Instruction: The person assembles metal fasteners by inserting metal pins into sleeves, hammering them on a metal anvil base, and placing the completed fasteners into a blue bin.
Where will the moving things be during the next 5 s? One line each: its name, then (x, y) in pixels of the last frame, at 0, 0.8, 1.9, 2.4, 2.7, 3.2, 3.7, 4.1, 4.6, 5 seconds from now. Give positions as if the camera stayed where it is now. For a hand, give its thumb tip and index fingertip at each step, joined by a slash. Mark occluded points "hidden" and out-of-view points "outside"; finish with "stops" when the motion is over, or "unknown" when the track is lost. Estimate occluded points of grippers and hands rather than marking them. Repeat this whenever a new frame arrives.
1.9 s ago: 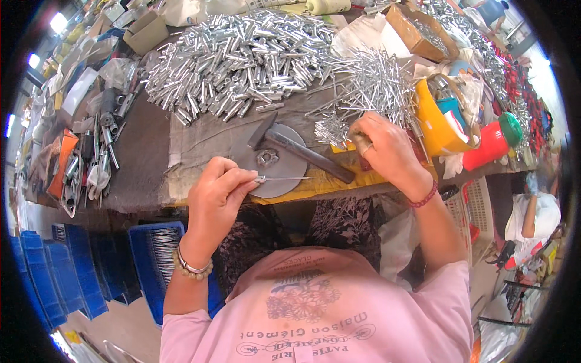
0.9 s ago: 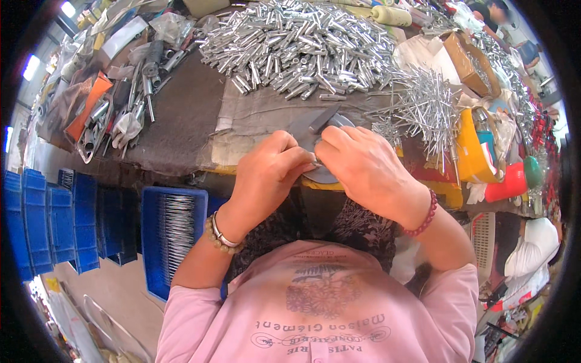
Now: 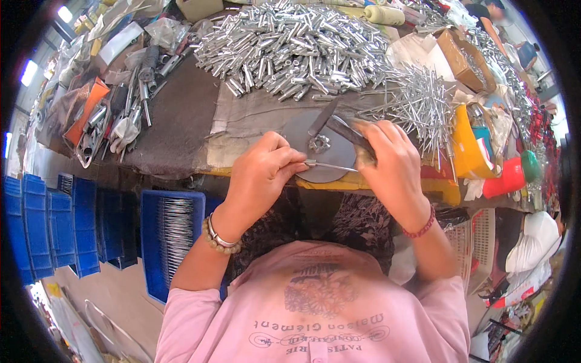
metal sleeve-and-pin fastener: (320, 164) (315, 165) (255, 184) (168, 246) (168, 239) hidden hidden hidden hidden hidden
metal sleeve: hidden hidden hidden hidden hidden hidden hidden (286, 115) (303, 159) (305, 160)
left hand: (299, 167)/(299, 156) (297, 170)/(299, 158) (254, 184)/(232, 160) (173, 246)/(164, 247) (172, 238)/(162, 238) (146, 167)/(146, 163) (284, 97)/(278, 93) (276, 123)/(271, 116) (296, 166)/(297, 157) (299, 167)/(299, 156)
right hand: (364, 148)/(358, 127) (362, 157)/(353, 139) (307, 225)/(298, 202) (299, 219)/(293, 210) (306, 218)/(299, 208) (297, 230)/(289, 219) (335, 229)/(329, 211) (408, 126)/(407, 124) (364, 168)/(364, 162) (353, 168)/(351, 164)

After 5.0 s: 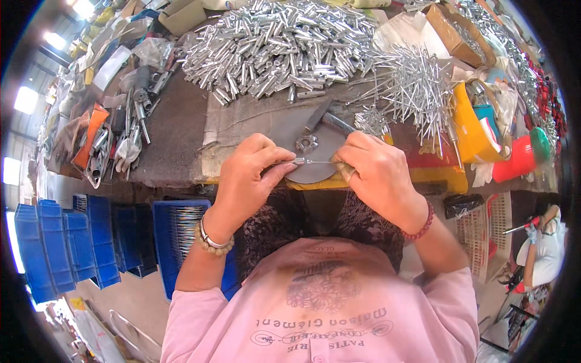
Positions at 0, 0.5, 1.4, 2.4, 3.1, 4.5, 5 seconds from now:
right hand: (345, 164)/(343, 161) (340, 161)/(340, 158) (390, 137)/(389, 131) (395, 138)/(395, 134) (399, 141)/(397, 139) (314, 162)/(311, 158) (358, 139)/(346, 120)

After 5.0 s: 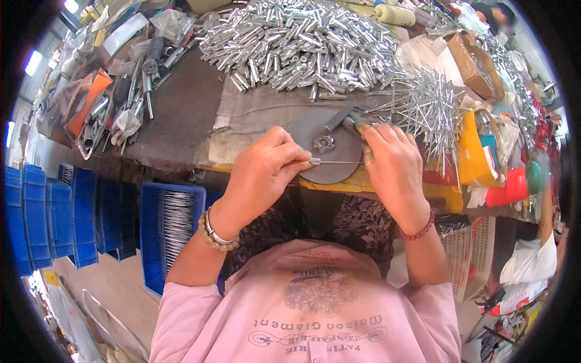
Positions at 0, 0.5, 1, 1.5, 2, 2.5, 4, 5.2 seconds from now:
hammer with dark handle: (360, 129) (348, 173) (352, 166) (347, 168) (362, 167) (352, 162) (364, 120) (350, 132)
metal sleeve: (312, 161) (308, 161) (309, 163) (309, 158) (305, 163) (307, 162) (313, 122) (311, 123)
thin metal pin: (342, 162) (354, 164) (335, 170) (345, 151) (330, 162) (334, 167) (333, 118) (346, 119)
left hand: (302, 165)/(303, 156) (301, 166)/(302, 155) (298, 168)/(300, 159) (301, 163)/(301, 154) (296, 171)/(297, 160) (299, 169)/(299, 159) (306, 127)/(302, 121) (302, 129)/(301, 122)
right hand: (371, 148)/(364, 129) (359, 191)/(345, 173) (364, 186)/(351, 165) (358, 190)/(346, 170) (364, 188)/(353, 164) (365, 186)/(348, 168) (378, 153)/(370, 118) (374, 161)/(355, 138)

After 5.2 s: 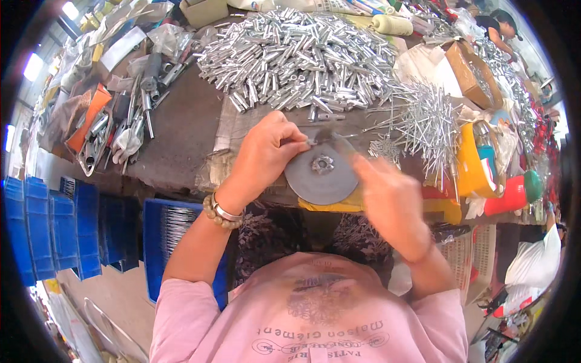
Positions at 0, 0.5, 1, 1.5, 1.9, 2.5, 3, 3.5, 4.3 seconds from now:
hammer with dark handle: (347, 151) (342, 144) (360, 135) (341, 146) (336, 153) (365, 133) (359, 136) (354, 147) (374, 172)
metal sleeve: (309, 142) (308, 143) (308, 143) (309, 143) (307, 150) (312, 144) (310, 145) (309, 145) (301, 177)
thin metal pin: (343, 137) (338, 138) (332, 140) (333, 140) (334, 140) (336, 140) (333, 141) (333, 147) (335, 185)
left hand: (300, 149)/(298, 141) (299, 148)/(296, 143) (298, 147)/(298, 140) (300, 149)/(299, 142) (302, 149)/(301, 143) (302, 150)/(301, 143) (299, 151)/(299, 145) (298, 151)/(297, 145) (288, 180)/(293, 172)
right hand: (371, 179)/(352, 157) (364, 172)/(348, 147) (371, 172)/(362, 143) (364, 179)/(347, 154) (359, 178)/(343, 149) (374, 169)/(362, 135) (376, 171)/(359, 135) (369, 174)/(358, 141) (360, 194)/(370, 176)

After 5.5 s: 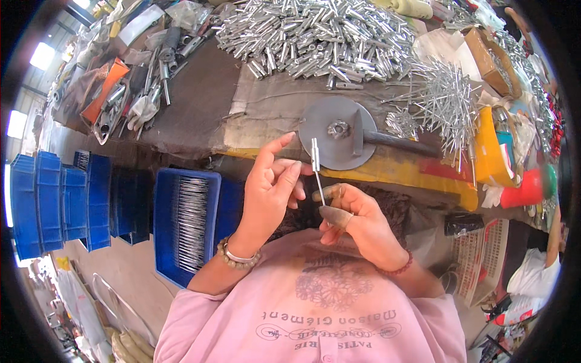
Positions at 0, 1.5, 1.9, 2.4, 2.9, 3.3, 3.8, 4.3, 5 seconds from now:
metal sleeve: hidden hidden hidden hidden hidden (307, 133) (312, 141) (319, 145) (321, 149)
thin metal pin: hidden hidden hidden hidden (397, 100) (333, 168) (347, 140) (342, 150) (335, 152)
left hand: (298, 165)/(288, 137) (184, 216)/(177, 213) (154, 196)/(154, 196) (275, 87)/(279, 79) (346, 87)/(350, 80) (304, 136)/(303, 120) (307, 146)/(308, 135) (313, 151)/(313, 140) (310, 156)/(314, 146)
right hand: (323, 209)/(316, 199) (324, 203)/(316, 193) (331, 206)/(328, 195) (397, 100)/(392, 96) (414, 117)/(411, 107) (356, 178)/(352, 171) (364, 148)/(362, 144) (358, 160)/(356, 156) (353, 162)/(348, 158)

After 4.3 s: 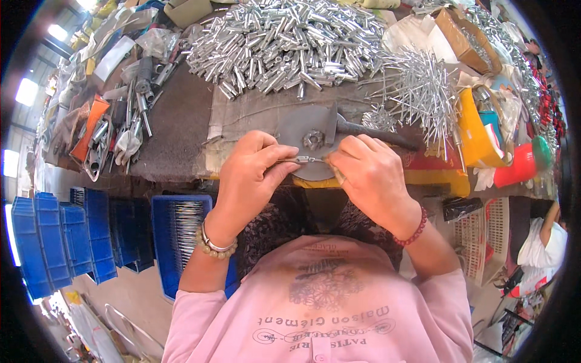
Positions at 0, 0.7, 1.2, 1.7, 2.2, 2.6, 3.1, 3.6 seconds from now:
thin metal pin: (321, 161) (315, 163) (332, 166) stops
right hand: (339, 168)/(336, 165) (334, 171)/(328, 167) (377, 151)/(373, 134) (372, 115)/(370, 107) (391, 117)/(386, 110) (376, 117)/(373, 108) (378, 119)/(372, 112) (383, 121)/(380, 116)

